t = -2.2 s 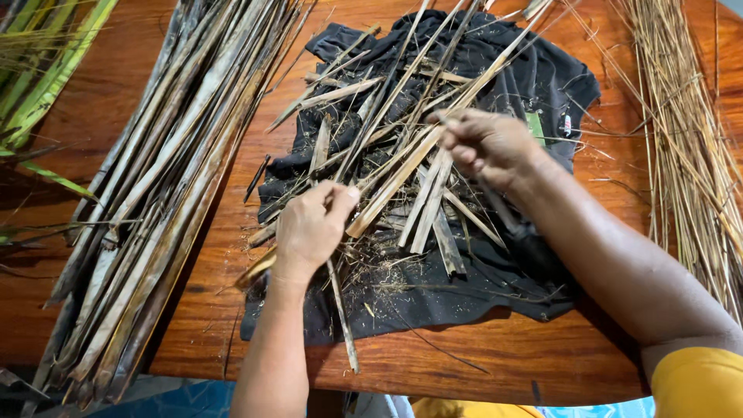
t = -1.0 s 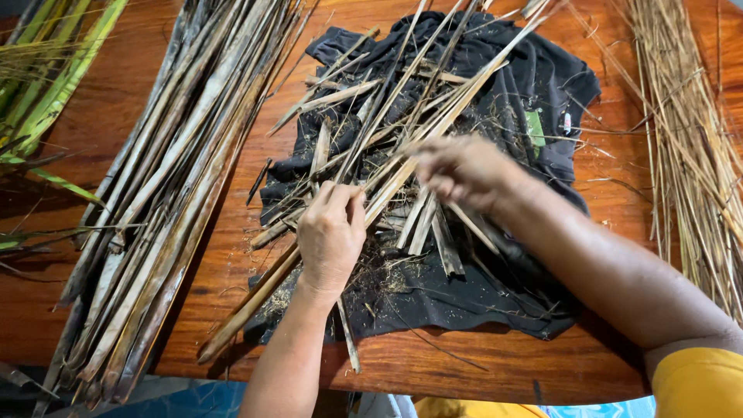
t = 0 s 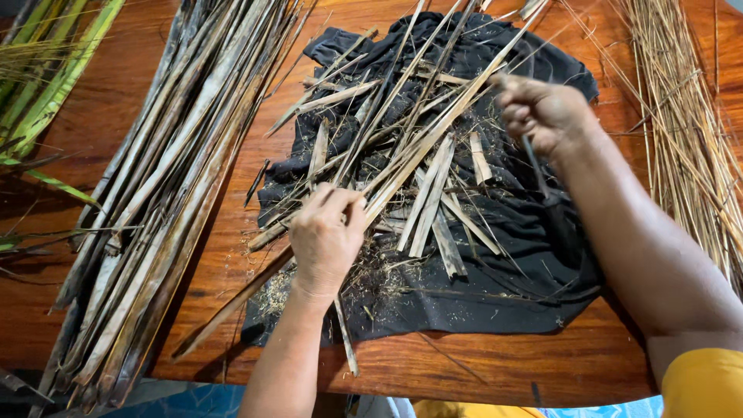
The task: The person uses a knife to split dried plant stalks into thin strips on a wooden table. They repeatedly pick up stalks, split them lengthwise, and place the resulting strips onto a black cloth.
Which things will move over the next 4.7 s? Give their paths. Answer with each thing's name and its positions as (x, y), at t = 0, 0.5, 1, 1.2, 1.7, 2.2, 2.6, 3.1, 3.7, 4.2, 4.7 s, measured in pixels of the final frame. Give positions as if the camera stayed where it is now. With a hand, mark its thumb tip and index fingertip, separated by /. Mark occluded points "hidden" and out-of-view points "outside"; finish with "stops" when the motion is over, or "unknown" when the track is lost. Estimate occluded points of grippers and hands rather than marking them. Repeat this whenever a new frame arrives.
black-handled knife: (539, 174) (463, 255) (480, 227) (513, 195) (469, 250) (477, 235) (493, 211) (492, 231) (523, 183) (474, 244) (521, 192)
left hand: (359, 197)/(359, 198) (358, 194)/(361, 194) (365, 195)/(370, 197) (359, 192)/(362, 195) (349, 195)/(353, 196) (362, 198)/(366, 202) (368, 199)/(372, 206) (357, 195)/(358, 201) (352, 192)/(351, 195) (364, 197)/(366, 195) (350, 191)/(350, 194)
right hand: (505, 93)/(488, 82) (389, 199)/(374, 186) (425, 147)/(412, 142) (469, 106)/(456, 95) (401, 189)/(382, 175) (412, 168)/(401, 156) (438, 132)/(425, 121) (423, 169)/(406, 152) (481, 100)/(466, 88) (408, 172)/(396, 164) (477, 112)/(460, 99)

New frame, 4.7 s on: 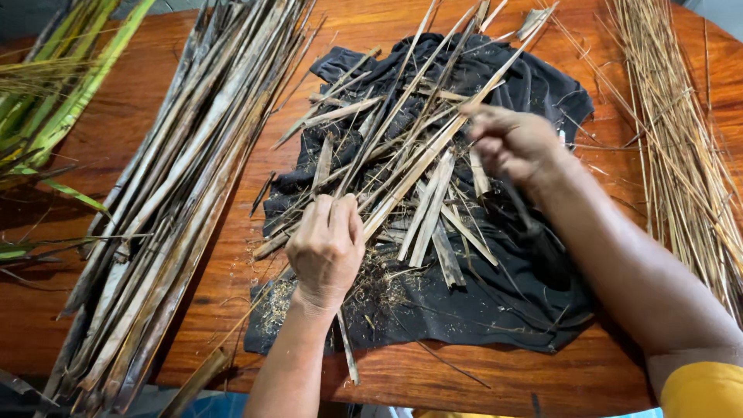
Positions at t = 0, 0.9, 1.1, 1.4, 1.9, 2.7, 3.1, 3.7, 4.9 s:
black-handled knife: (518, 204) (491, 218) (524, 188) (472, 255) (470, 270) (468, 269) (478, 240) (503, 218) (521, 206)
thin dried palm stalk with a leaf end: (353, 207) (368, 202) (366, 203) (361, 205) (364, 205) (365, 206) (363, 204) (362, 202) (367, 206)
left hand: (353, 202)/(352, 205) (369, 210)/(371, 210) (363, 206)/(363, 211) (356, 202)/(356, 207) (362, 205)/(363, 211) (366, 206)/(368, 215) (363, 207)/(365, 214) (360, 203)/(362, 205) (364, 208)/(369, 211)
right hand: (475, 128)/(459, 115) (455, 129)/(441, 120) (493, 108)/(478, 98) (409, 190)/(393, 181) (403, 191)/(389, 174) (402, 191)/(386, 183) (424, 157)/(415, 150) (460, 134)/(447, 119) (472, 129)/(460, 113)

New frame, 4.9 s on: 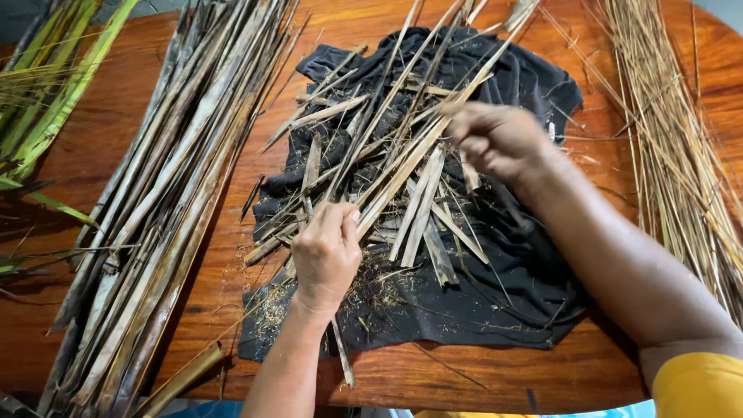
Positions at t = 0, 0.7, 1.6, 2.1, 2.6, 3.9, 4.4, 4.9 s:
black-handled knife: (509, 204) (478, 239) (525, 190) (460, 272) (465, 255) (452, 272) (460, 258) (453, 272)
thin dried palm stalk with a leaf end: (354, 209) (362, 211) (316, 226) (351, 215) (356, 209) stops
left hand: (351, 211)/(357, 214) (361, 216)/(366, 219) (310, 226)/(316, 233) (349, 214)/(353, 212) (357, 217)/(360, 215) (353, 211)/(353, 211) (354, 212)/(355, 211) (356, 213)/(361, 213)
right hand: (457, 128)/(445, 112) (406, 172)/(398, 164) (487, 111)/(474, 94) (375, 220)/(360, 208) (394, 188)/(381, 179) (377, 216)/(361, 199) (390, 193)/(374, 181) (379, 212)/(365, 200)

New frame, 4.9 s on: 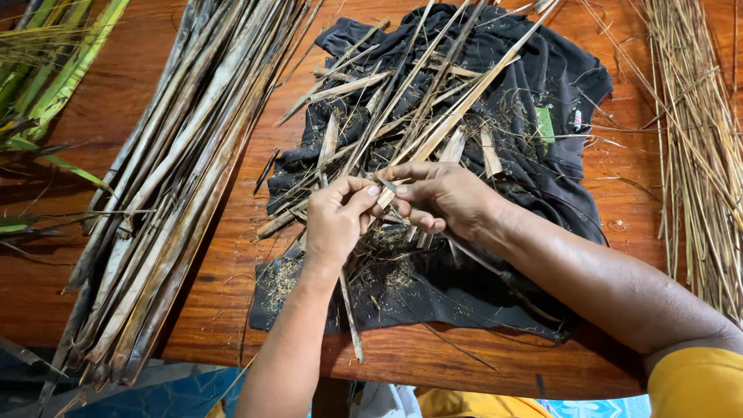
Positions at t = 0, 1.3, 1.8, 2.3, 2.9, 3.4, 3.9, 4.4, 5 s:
black-handled knife: (471, 255) (499, 226) (526, 189) (518, 184) (510, 225) (517, 209) (523, 188) (481, 231) (570, 152)
thin dried palm stalk with a leaf end: (376, 188) (380, 195) (381, 199) (388, 205) (373, 191) (381, 191) (375, 191) (378, 194) (255, 172)
left hand: (375, 191)/(381, 191) (377, 194)/(381, 193) (380, 201)/(382, 202) (389, 208)/(390, 209) (371, 193)/(376, 191) (375, 199)/(382, 195) (373, 198)/(375, 196) (377, 198)/(379, 200) (249, 180)/(259, 181)
right hand: (399, 191)/(385, 178) (435, 160)/(415, 149) (481, 105)/(468, 98) (485, 98)/(477, 94) (441, 160)/(417, 144) (464, 123)/(447, 111) (489, 101)/(479, 95) (423, 160)/(416, 164) (573, 61)/(559, 55)

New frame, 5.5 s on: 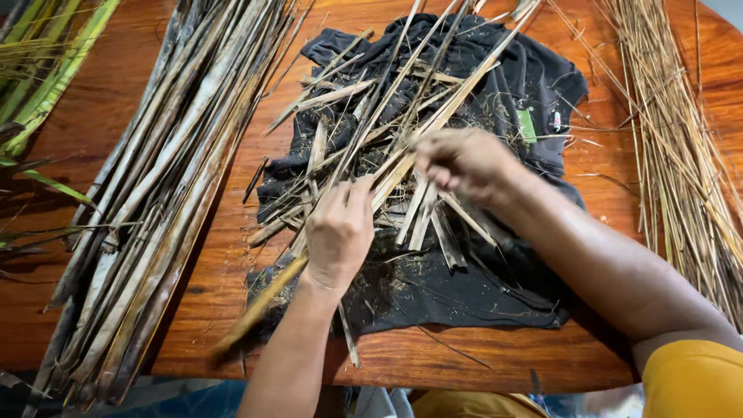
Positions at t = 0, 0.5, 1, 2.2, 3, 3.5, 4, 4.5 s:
black-handled knife: (478, 221) (490, 192) (513, 175) (487, 199) (482, 206) (481, 205) (474, 215) (463, 232)
thin dried palm stalk with a leaf end: (369, 183) (399, 162) (413, 167) (322, 111) (374, 151) (366, 155) (324, 223) (324, 242)
left hand: (365, 192)/(368, 182) (427, 228)/(411, 183) (380, 215)/(356, 192) (34, 198)/(57, 183) (388, 171)/(390, 169) (365, 161)/(367, 154) (363, 168)/(366, 165) (379, 179)/(381, 179)
right hand: (424, 147)/(417, 149) (456, 111)/(456, 112) (500, 82)/(500, 80) (447, 117)/(436, 114) (445, 115)/(433, 114) (443, 117)/(430, 112) (435, 141)/(417, 132) (404, 172)/(393, 160)

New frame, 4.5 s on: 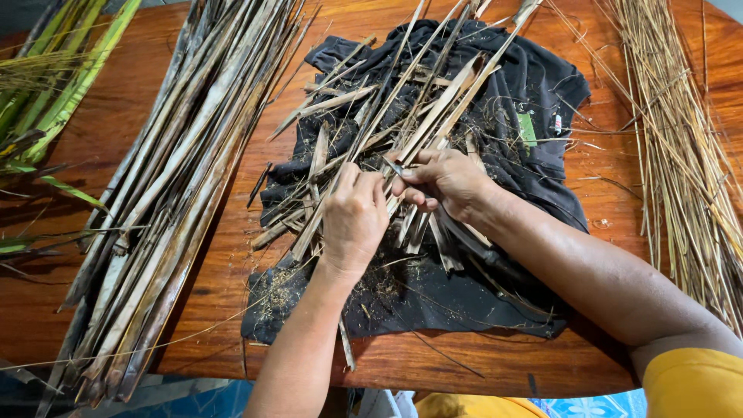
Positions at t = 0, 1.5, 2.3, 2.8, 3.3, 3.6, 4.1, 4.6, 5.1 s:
black-handled knife: (462, 235) (486, 210) (462, 244) (468, 239) (528, 174) (489, 212) (467, 243) (512, 187) (465, 248)
thin dried palm stalk with a leaf end: (325, 244) (324, 210) (336, 214) (346, 214) (349, 219) (337, 209) (347, 209) (358, 217) (349, 206)
left hand: (379, 183)/(381, 183) (350, 178)/(355, 184) (365, 178)/(366, 182) (374, 189)/(374, 190) (374, 196)/(375, 199) (363, 184)/(362, 185) (373, 184)/(373, 183) (384, 192)/(384, 192) (369, 187)/(370, 193)
right hand: (404, 176)/(393, 164) (425, 148)/(411, 134) (394, 183)/(381, 167) (405, 173)/(393, 169) (494, 95)/(484, 90) (431, 150)/(414, 144) (398, 179)/(389, 170) (466, 110)/(457, 102) (397, 184)/(385, 177)

